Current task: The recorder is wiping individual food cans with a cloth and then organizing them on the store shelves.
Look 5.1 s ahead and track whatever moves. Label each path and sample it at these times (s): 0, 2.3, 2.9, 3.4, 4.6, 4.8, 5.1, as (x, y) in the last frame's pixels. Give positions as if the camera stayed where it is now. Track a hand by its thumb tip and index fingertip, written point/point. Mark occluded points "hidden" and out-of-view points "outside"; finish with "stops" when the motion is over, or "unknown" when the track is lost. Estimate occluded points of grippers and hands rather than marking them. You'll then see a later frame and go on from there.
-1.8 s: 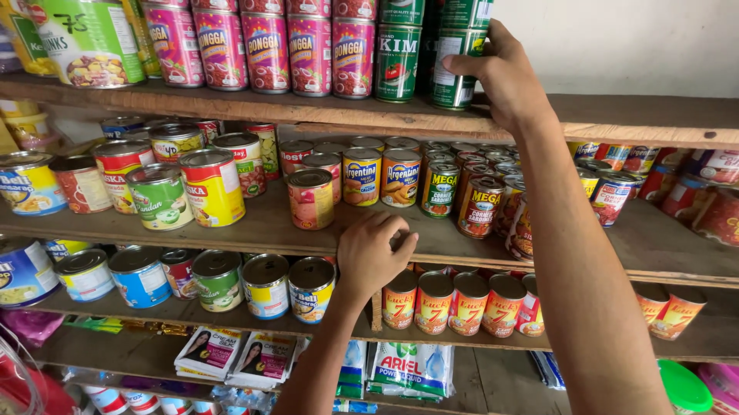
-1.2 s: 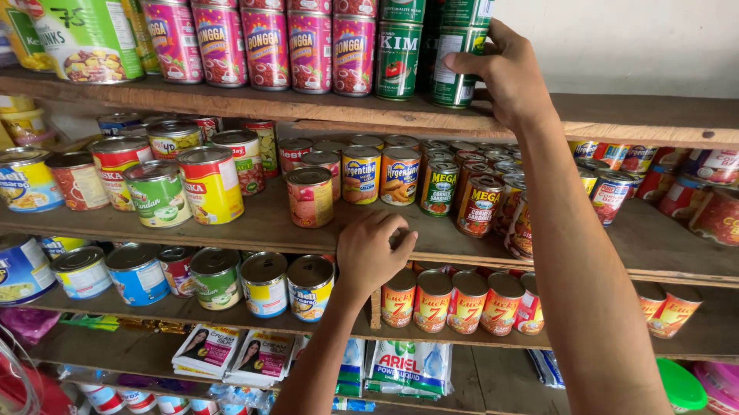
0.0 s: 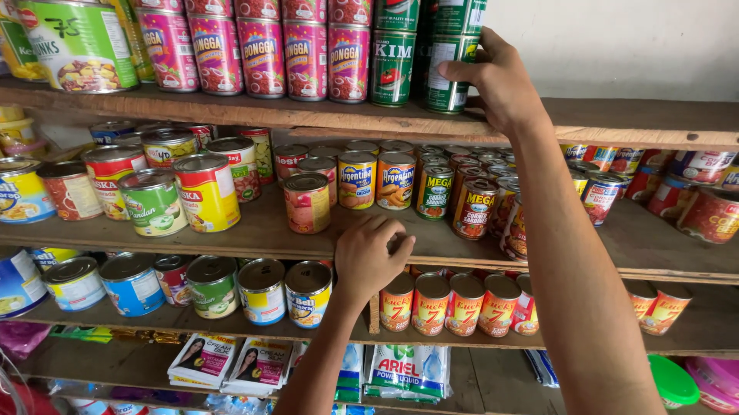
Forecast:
left hand: (412, 236)/(399, 239) outside unknown

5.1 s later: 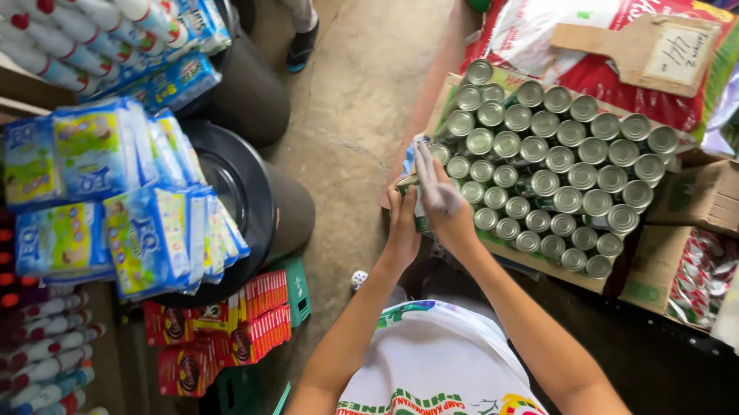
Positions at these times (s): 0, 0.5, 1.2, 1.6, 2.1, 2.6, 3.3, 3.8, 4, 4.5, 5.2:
green KIM food can: (416, 201) (385, 216) (371, 206) (364, 200) hidden hidden (388, 258) (385, 246) (384, 242) (359, 216) (358, 211)
pale purple-grey cloth: (432, 182) (404, 188) (392, 226) (376, 234) (368, 236) (366, 249) (397, 200) (380, 234) (392, 198) (402, 230) (406, 236)
left hand: (404, 194)/(418, 175) (370, 197)/(396, 186) (369, 207)/(397, 194) (352, 214)/(375, 197) (336, 223)/(364, 197) (346, 232)/(370, 211) (357, 230)/(380, 218) (358, 229)/(378, 210) (366, 224)/(384, 213) (340, 211)/(373, 203) (336, 215)/(355, 198)
right hand: (427, 205)/(434, 164) (392, 223)/(386, 192) (388, 265)/(363, 250) (383, 284)/(347, 279) (370, 287)/(339, 274) (369, 300)/(336, 286) (379, 232)/(376, 216) (371, 283)/(357, 269) (376, 232)/(369, 207) (379, 263)/(369, 240) (394, 266)/(384, 236)

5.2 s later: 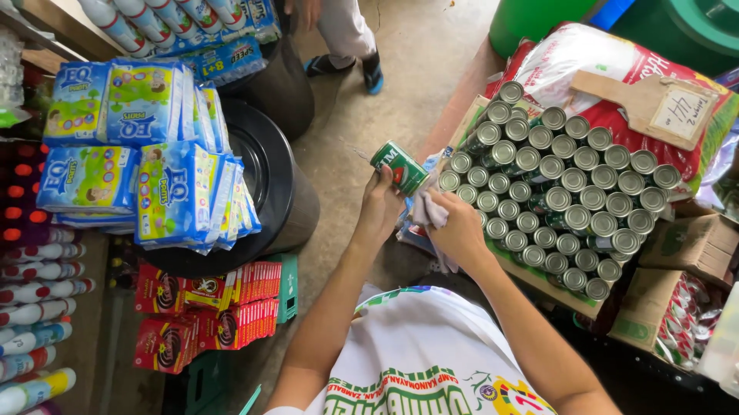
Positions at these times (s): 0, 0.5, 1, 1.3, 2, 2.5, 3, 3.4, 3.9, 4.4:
green KIM food can: (400, 168) (408, 187) (417, 196) (426, 195) (474, 197) (483, 210) (486, 216) (464, 210) (441, 219) (376, 243)
pale purple-grey cloth: (430, 211) (471, 195) (443, 201) (452, 200) (500, 208) (509, 225) (503, 236) (528, 208) (505, 195) (487, 194)
left hand: (381, 167)/(397, 158) (402, 188)/(406, 160) (428, 209)/(425, 171) (429, 209)/(429, 171) (480, 218)/(482, 176) (477, 223)/(495, 190) (472, 229)/(492, 196) (470, 226)/(465, 187) (431, 210)/(438, 190) (347, 229)/(368, 214)
right hand: (427, 222)/(423, 191) (460, 204)/(462, 188) (435, 223)/(430, 197) (457, 227)/(443, 198) (506, 227)/(496, 182) (521, 242)/(485, 213) (514, 248)/(480, 231) (514, 202)/(508, 182) (484, 226)/(485, 197) (400, 247)/(390, 247)

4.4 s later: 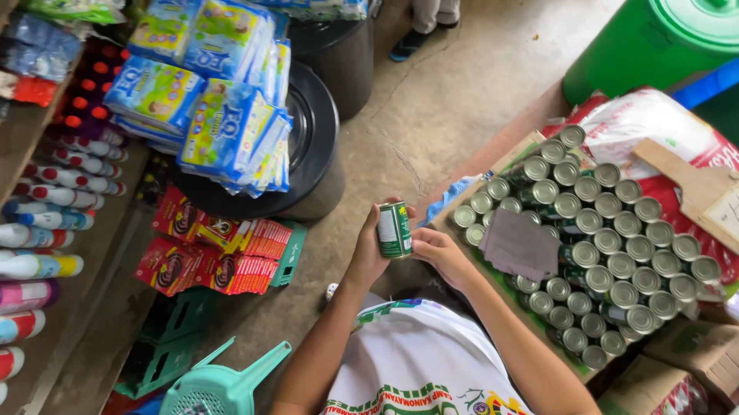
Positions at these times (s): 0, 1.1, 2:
green KIM food can: (394, 229) (160, 256) outside
left hand: (374, 206)/(398, 200) (110, 246)/(152, 224) outside
right hand: (414, 243)/(403, 240) (178, 261)/(175, 256) outside

